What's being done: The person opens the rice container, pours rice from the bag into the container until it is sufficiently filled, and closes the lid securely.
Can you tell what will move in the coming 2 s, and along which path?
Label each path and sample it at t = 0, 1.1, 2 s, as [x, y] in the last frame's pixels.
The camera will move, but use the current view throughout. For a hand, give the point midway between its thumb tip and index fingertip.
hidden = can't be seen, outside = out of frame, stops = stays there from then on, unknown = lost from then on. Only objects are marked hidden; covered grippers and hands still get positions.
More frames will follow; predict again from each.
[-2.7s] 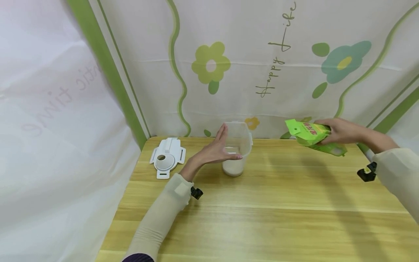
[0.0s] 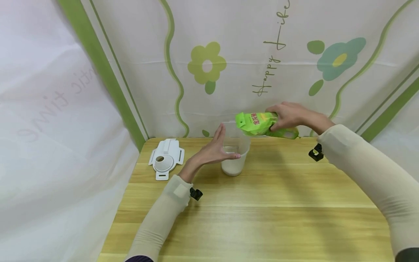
green rice bag: [261, 124] [253, 122] [250, 122]
right hand: [271, 126] [266, 123] [262, 121]

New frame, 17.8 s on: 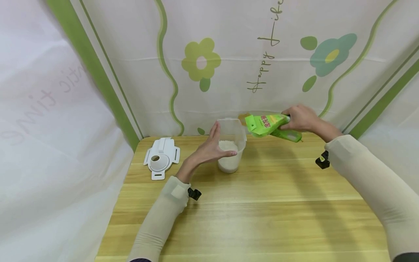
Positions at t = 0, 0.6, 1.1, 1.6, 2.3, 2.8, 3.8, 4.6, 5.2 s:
green rice bag: [270, 125] [283, 132] [292, 138] [300, 142] [304, 149] [305, 152] [306, 154] [307, 154] [308, 157]
right hand: [284, 126] [294, 132] [302, 138] [311, 142] [315, 147] [316, 150] [314, 155] [316, 152] [302, 139]

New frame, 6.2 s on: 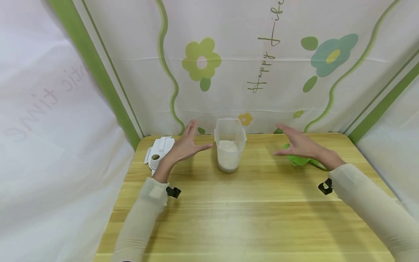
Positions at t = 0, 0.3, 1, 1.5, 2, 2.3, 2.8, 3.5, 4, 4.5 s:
white container lid with spout: [159, 153] [159, 153] [159, 153] [159, 153] [159, 153] [159, 153] [159, 153] [166, 157] stops
left hand: [204, 131] [195, 130] [172, 129] [164, 132] [162, 135] [161, 137] [162, 141] stops
right hand: [277, 139] [269, 140] [252, 144] [243, 144] [240, 143] [238, 143] [236, 145] stops

